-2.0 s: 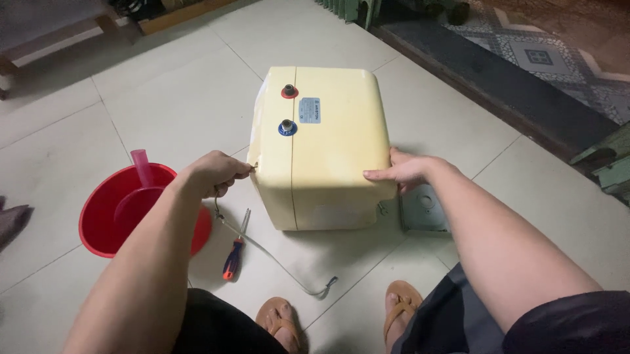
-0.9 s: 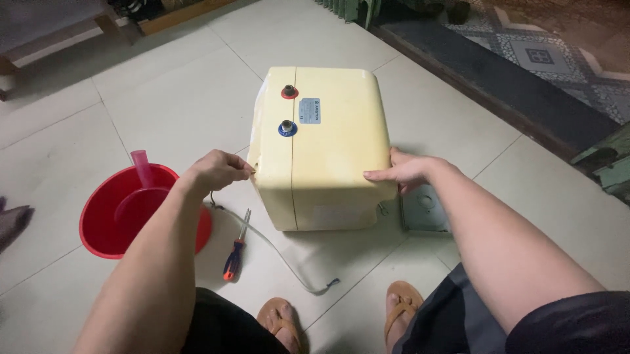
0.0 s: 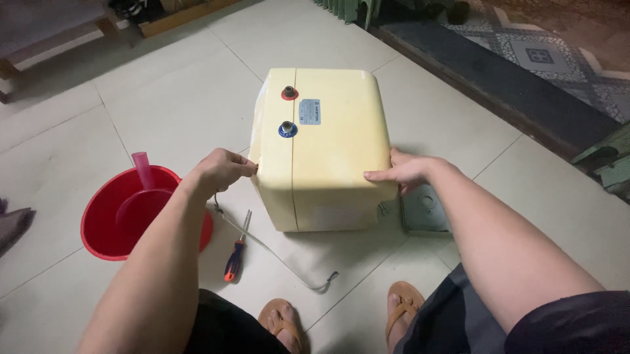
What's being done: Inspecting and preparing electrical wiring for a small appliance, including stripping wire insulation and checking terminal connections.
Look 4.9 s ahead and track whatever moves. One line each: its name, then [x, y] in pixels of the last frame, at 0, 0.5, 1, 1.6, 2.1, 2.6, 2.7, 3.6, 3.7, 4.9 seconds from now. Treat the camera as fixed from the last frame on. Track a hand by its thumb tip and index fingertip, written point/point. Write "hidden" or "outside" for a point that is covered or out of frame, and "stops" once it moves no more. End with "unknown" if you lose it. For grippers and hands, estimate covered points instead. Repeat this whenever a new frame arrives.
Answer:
white power cable with exposed colored wires: [249, 235] [249, 236] [249, 232] [229, 232] [239, 228] [246, 247] [252, 242] [242, 201] [243, 201] [283, 204]
left hand: [248, 174]/[251, 173] [250, 173]/[252, 171] [246, 168]/[251, 168] [232, 172]/[235, 170] [235, 174]/[238, 176] [244, 170]/[248, 172] [248, 170]/[252, 173] [267, 135]/[276, 132] [279, 141]/[288, 137] [317, 169]/[317, 177]
right hand: [360, 177]/[387, 152] [359, 177]/[388, 153] [361, 175]/[388, 152] [360, 177]/[384, 155] [358, 177]/[383, 157] [357, 179]/[381, 160] [357, 177]/[382, 159] [297, 145]/[286, 132] [315, 162]/[300, 148] [391, 145]/[384, 144]

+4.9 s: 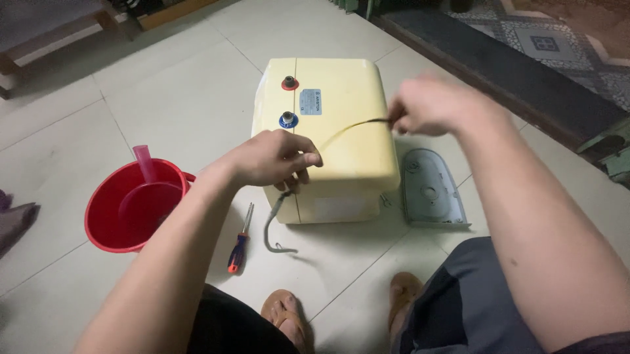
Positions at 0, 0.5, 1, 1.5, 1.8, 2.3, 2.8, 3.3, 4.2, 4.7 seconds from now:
white power cable with exposed colored wires: [285, 195] [304, 189] [299, 120] [331, 117] [318, 118] [310, 100] [321, 83] [301, 121] [302, 82] [301, 96]
left hand: [319, 159]/[319, 167] [322, 180]/[328, 185] [307, 122]/[308, 144] [323, 114]/[330, 141] [299, 120]/[298, 149] [298, 101]/[293, 118] [301, 87]/[292, 118] [286, 115]/[289, 140] [283, 90]/[294, 110] [282, 88]/[290, 105]
right hand: [394, 133]/[387, 133] [368, 133]/[358, 110] [363, 87]/[360, 92] [336, 121]/[339, 126] [339, 123]/[361, 117] [334, 98]/[354, 99] [371, 69]/[394, 74] [328, 117]/[336, 137] [381, 71]/[393, 86] [339, 113]/[354, 127]

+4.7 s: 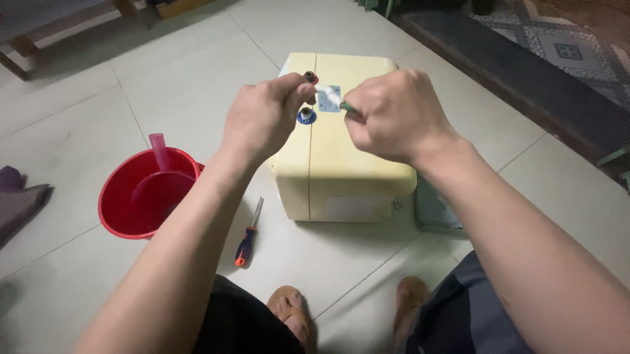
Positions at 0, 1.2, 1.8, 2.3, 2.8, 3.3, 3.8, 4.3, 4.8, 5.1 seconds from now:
white power cable with exposed colored wires: [325, 91] [327, 123] [298, 118] [220, 209] [241, 233] [269, 232] [265, 232] [266, 233] [263, 225] [265, 228]
left hand: [307, 82]/[312, 99] [324, 103]/[322, 116] [291, 115]/[294, 118] [268, 139]/[268, 142] [266, 136]/[269, 138] [274, 136]/[270, 135] [275, 138]/[284, 149] [275, 141]/[282, 154] [248, 129]/[247, 130] [271, 133]/[284, 134]
right hand: [362, 111]/[378, 126] [341, 122]/[341, 122] [371, 138]/[362, 136] [373, 156]/[368, 150] [403, 148]/[408, 142] [395, 138]/[398, 134] [402, 137]/[411, 163] [396, 117]/[387, 149] [386, 134]/[405, 133] [294, 141]/[294, 131]

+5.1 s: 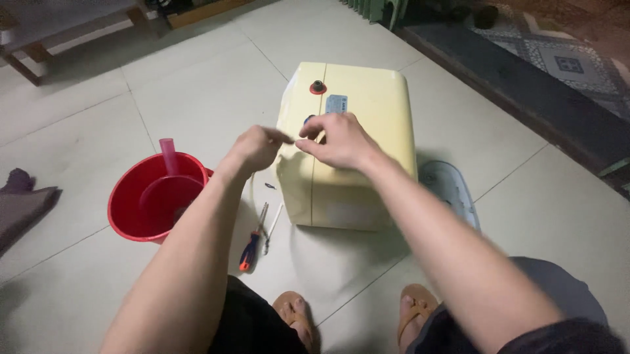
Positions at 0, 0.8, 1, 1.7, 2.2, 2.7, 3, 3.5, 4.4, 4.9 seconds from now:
white power cable with exposed colored wires: [270, 231] [291, 199] [262, 172] [242, 189] [263, 182] [262, 169] [244, 171] [236, 170] [267, 184] [253, 203]
left hand: [278, 138]/[291, 139] [319, 139]/[315, 136] [297, 124]/[300, 125] [280, 109]/[291, 105] [288, 145]/[292, 133] [285, 127]/[289, 135] [267, 129]/[275, 138] [263, 128]/[269, 141] [302, 130]/[304, 142] [308, 137]/[310, 138]
right hand: [301, 145]/[301, 136] [329, 126]/[332, 135] [340, 119]/[339, 129] [363, 112]/[363, 126] [373, 107]/[371, 119] [386, 109]/[381, 119] [378, 121]/[373, 129] [372, 127]/[364, 132] [363, 137]/[355, 143] [340, 141]/[333, 141]

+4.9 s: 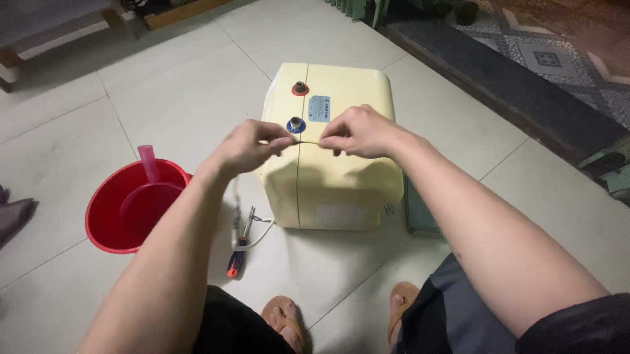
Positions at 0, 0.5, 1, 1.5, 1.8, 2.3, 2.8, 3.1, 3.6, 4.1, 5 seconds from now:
white power cable with exposed colored wires: [237, 211] [204, 234] [214, 250] [211, 238] [210, 224] [212, 227] stops
left hand: [291, 141]/[294, 142] [224, 162]/[228, 160] [246, 170]/[248, 170] [246, 168]/[245, 157] [244, 166]/[243, 159] [244, 163]/[240, 159] [247, 165]/[246, 162] [252, 168]/[252, 166] stops
right hand: [324, 144]/[317, 145] [368, 142]/[393, 161] [357, 145]/[389, 165] stops

